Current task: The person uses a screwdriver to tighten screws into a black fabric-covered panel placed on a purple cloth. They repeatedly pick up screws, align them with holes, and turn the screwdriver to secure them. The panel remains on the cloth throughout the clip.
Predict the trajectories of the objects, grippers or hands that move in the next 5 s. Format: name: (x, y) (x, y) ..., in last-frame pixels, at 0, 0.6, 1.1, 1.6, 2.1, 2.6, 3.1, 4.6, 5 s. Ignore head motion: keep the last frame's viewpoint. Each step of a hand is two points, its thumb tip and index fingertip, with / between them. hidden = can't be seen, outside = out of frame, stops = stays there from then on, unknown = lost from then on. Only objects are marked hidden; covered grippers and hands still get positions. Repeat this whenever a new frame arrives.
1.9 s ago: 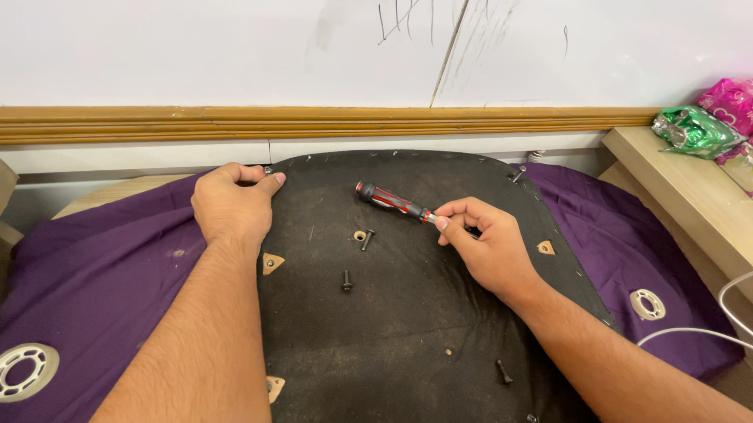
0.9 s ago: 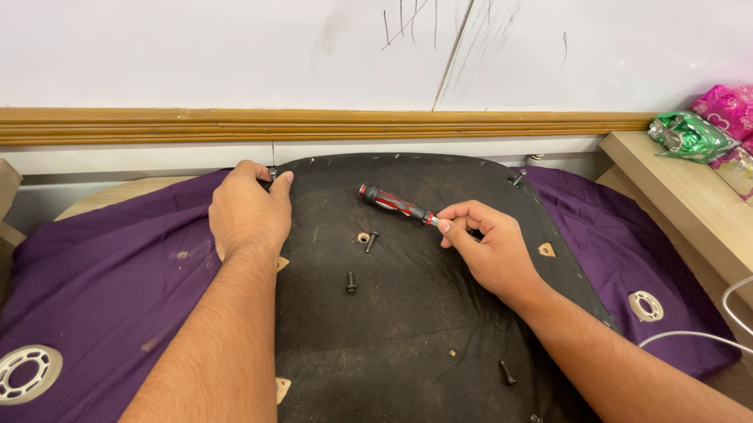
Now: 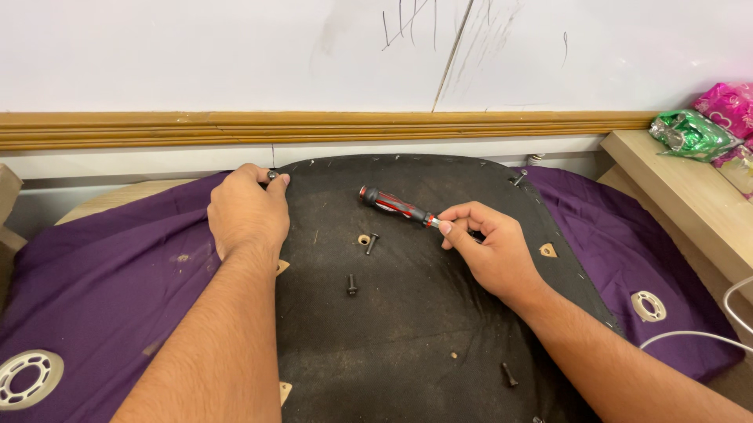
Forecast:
left hand: (283, 181)/(274, 189) (279, 182)/(275, 184) (283, 180)/(272, 181) (284, 183)/(276, 188) (284, 183)/(274, 188) (284, 183)/(273, 189) (285, 181)/(276, 185) (288, 183)/(279, 185) (285, 181)/(280, 172)

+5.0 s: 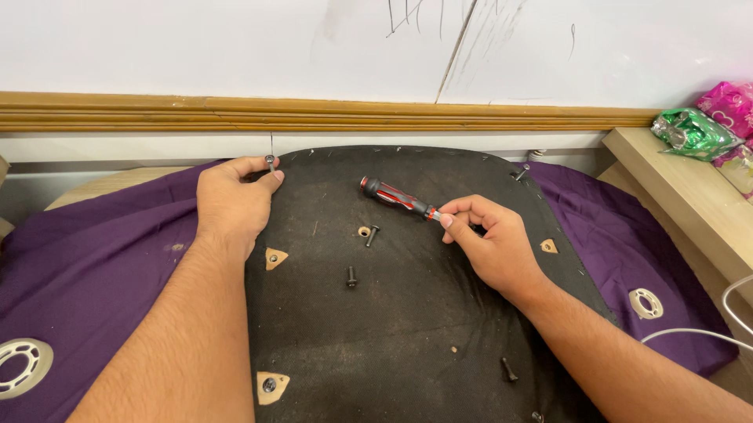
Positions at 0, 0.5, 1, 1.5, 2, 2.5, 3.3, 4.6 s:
red and black screwdriver: (407, 201) (407, 201) (407, 201) (407, 201) (407, 200) (408, 200) (468, 154) (530, 193)
long black bolt: (271, 165) (271, 164) (272, 163) (270, 161) (272, 161) (261, 157) (365, 208) (485, 297)
left hand: (284, 171)/(279, 161) (282, 176)/(277, 166) (290, 175)/(266, 175) (287, 170)/(270, 180) (280, 169)/(276, 171) (281, 162)/(266, 174) (378, 195)/(370, 197) (486, 289)/(476, 261)
right hand: (445, 220)/(443, 216) (444, 220)/(442, 216) (445, 219)/(442, 216) (445, 219)/(442, 216) (445, 219)/(442, 215) (446, 219)/(444, 216) (498, 194)/(500, 175) (529, 244)/(524, 213)

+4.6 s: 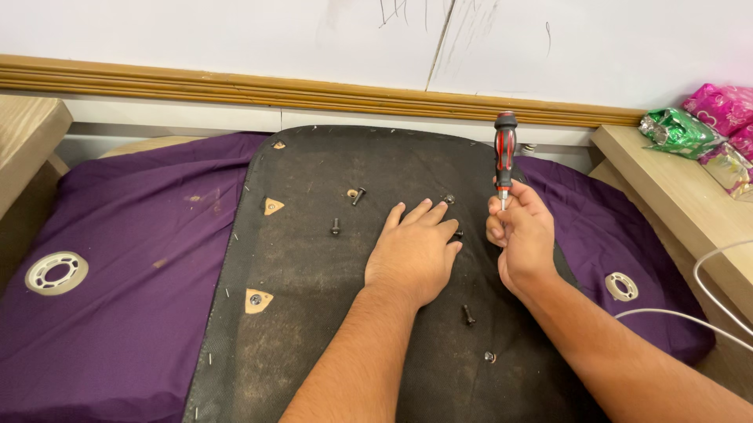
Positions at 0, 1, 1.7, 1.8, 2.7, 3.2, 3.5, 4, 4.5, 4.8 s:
red and black screwdriver: (504, 165) (515, 159) (520, 169) (509, 170) (533, 153) (531, 154) (526, 152) (511, 138) (503, 131) (429, 174)
left hand: (457, 246)/(452, 224) (453, 243)/(441, 224) (451, 253)/(447, 225) (450, 255)/(445, 223) (452, 261)/(444, 238) (452, 260)/(444, 238) (452, 260)/(444, 238) (451, 259)/(443, 236) (446, 245)/(437, 228) (450, 220)/(404, 172)
right hand: (502, 211)/(499, 184) (517, 185)/(493, 198) (477, 204)/(484, 178) (461, 218)/(464, 198) (475, 181)/(471, 176) (473, 178)/(469, 174) (472, 180)/(468, 176) (460, 183)/(458, 175) (486, 177)/(479, 182) (455, 209)/(443, 215)

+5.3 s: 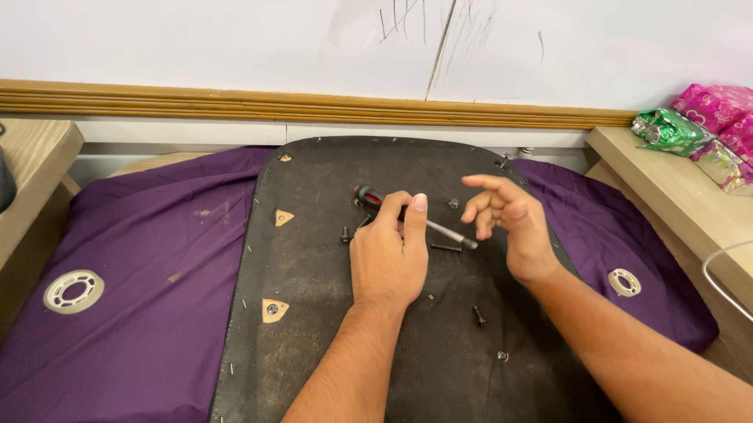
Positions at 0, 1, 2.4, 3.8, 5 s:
red and black screwdriver: (402, 214) (424, 204) stops
left hand: (421, 200)/(414, 210) (431, 246)/(423, 237) stops
right hand: (521, 202)/(467, 181) (452, 208)/(455, 198) (453, 205)/(454, 188) (455, 206)/(457, 190) (454, 207)/(459, 195)

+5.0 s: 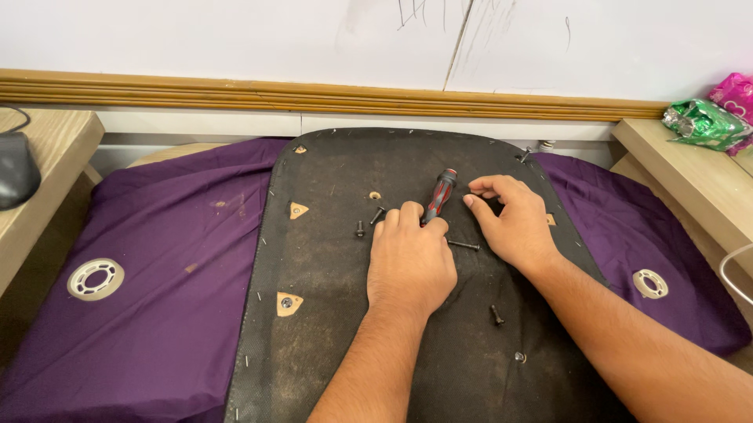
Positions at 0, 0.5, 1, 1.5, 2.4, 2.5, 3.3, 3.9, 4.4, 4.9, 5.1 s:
right hand: (471, 201)/(475, 189) (473, 199)/(474, 185) (472, 197)/(478, 186) (475, 199)/(477, 181) (477, 198)/(484, 171) (476, 197)/(484, 173) (472, 199)/(477, 190) (473, 200)/(478, 181) (472, 200)/(477, 181) (475, 196)/(477, 175) (470, 201)/(481, 176)

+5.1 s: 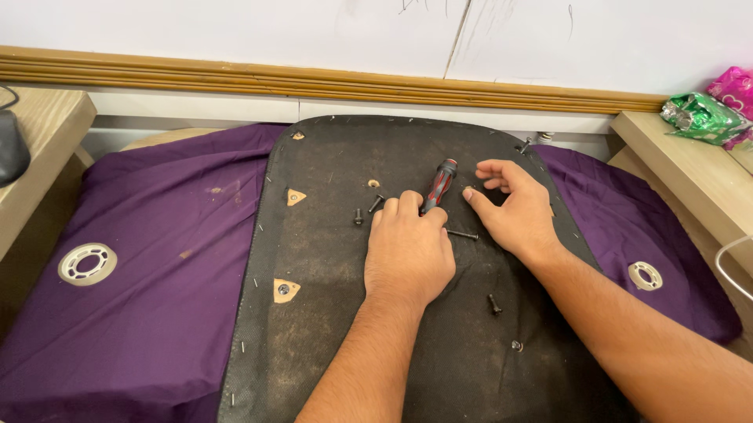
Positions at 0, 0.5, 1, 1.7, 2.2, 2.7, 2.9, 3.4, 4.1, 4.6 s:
short black bolt: (468, 188) (472, 197) (483, 216) (483, 216) (472, 233) (479, 232) (479, 229) (531, 210) (546, 206) (550, 204)
left hand: (442, 232)/(437, 222) (444, 231)/(439, 221) (446, 234)/(440, 224) (444, 231)/(436, 227) (448, 237)/(439, 226) (447, 241)/(435, 224) (452, 250)/(449, 229) (494, 287)/(474, 230) (492, 282)/(470, 227) (489, 278)/(470, 233)
right hand: (470, 193)/(481, 167) (474, 203)/(475, 186) (501, 196)/(511, 177) (493, 242)/(491, 207) (471, 235)/(470, 224) (479, 239)/(486, 221) (484, 237)/(484, 222) (529, 209)/(529, 206) (546, 202)/(547, 202) (552, 199)/(554, 199)

